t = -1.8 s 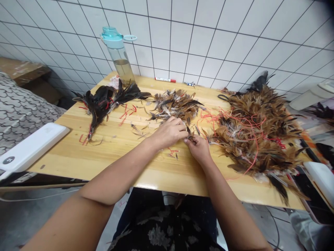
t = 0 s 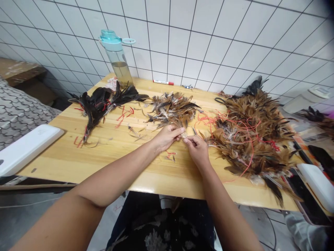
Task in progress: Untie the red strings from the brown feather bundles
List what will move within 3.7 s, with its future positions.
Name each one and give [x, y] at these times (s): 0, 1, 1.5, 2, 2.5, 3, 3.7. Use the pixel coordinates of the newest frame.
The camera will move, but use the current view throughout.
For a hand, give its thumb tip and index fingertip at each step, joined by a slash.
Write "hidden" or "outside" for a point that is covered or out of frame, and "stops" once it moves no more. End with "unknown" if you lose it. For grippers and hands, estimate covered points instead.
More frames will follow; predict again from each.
left hand: [187, 129]/[181, 135] [187, 130]/[181, 135] [188, 131]/[182, 136] [186, 131]/[181, 135] [188, 135]/[181, 138] [188, 136]/[183, 137] [189, 141]/[183, 142]

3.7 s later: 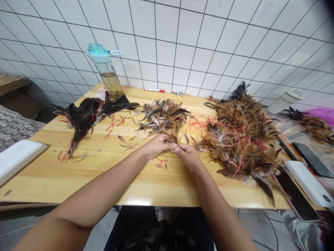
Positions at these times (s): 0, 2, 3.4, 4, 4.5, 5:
small brown feather bundle: [172, 137] [188, 129] [187, 129] [185, 129] [185, 130] [178, 135]
left hand: [179, 147]/[173, 148] [181, 134]/[181, 136] [166, 135]/[171, 132] [169, 135]/[170, 135] [171, 139]/[173, 139] [177, 140]/[177, 143]
right hand: [173, 148]/[174, 153] [188, 138]/[184, 145] [185, 136]/[182, 141] [184, 137]/[181, 141] [184, 137]/[181, 141] [179, 142]/[180, 149]

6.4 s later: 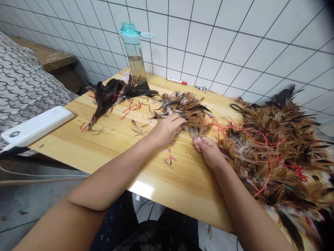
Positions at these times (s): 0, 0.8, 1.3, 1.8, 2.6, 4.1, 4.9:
small brown feather bundle: [197, 128] [192, 132] [189, 126] [189, 127] [189, 127] [186, 132] [186, 126]
left hand: [180, 126]/[187, 124] [196, 142]/[191, 142] [191, 129]/[184, 133] [194, 133]/[189, 139] [194, 134]/[187, 136] [195, 144]/[193, 140] [192, 130]/[189, 128]
right hand: [196, 137]/[194, 145] [187, 143]/[187, 149] [187, 145]/[185, 141] [189, 141]/[186, 146] [192, 139]/[189, 141] [186, 146]/[185, 148] [190, 141]/[190, 148]

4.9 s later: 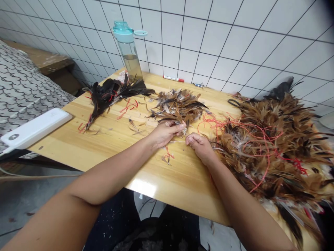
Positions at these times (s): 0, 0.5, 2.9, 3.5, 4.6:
left hand: [187, 126]/[185, 125] [185, 123]/[182, 124] [188, 126]/[183, 129] [189, 127]/[184, 130] [192, 138]/[189, 134]
right hand: [187, 138]/[187, 145] [200, 130]/[199, 136] unknown

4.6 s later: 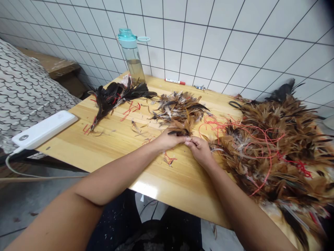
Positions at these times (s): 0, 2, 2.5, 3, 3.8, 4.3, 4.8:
small brown feather bundle: [183, 130] [193, 122] [194, 122] [196, 123] [192, 137] [192, 131] [194, 127]
left hand: [192, 139]/[190, 135] [168, 109]/[170, 106] [128, 114]/[127, 114] [136, 106]/[135, 106] [176, 138]/[175, 141] [178, 138]/[177, 140] [171, 129]/[174, 132]
right hand: [185, 141]/[186, 145] [196, 134]/[197, 141] [196, 134]/[197, 141] [197, 134]/[199, 140] [190, 141]/[189, 144] [195, 134]/[196, 143] [196, 133]/[196, 139]

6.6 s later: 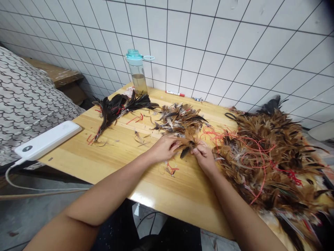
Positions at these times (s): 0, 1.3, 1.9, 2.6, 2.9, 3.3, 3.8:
small brown feather bundle: [188, 143] [184, 146] [183, 145] [176, 159] [180, 146] [182, 146] [186, 148]
left hand: [180, 146]/[181, 149] [184, 152]/[187, 152] [188, 159]/[185, 161] [182, 154]/[182, 155] [182, 151]/[184, 152] [188, 157]/[188, 157] [185, 157]/[183, 161]
right hand: [193, 148]/[192, 155] [192, 149]/[191, 155] [193, 153]/[189, 153] [183, 156]/[184, 164] [188, 149]/[188, 157] [191, 150]/[188, 155] [188, 156]/[186, 155]

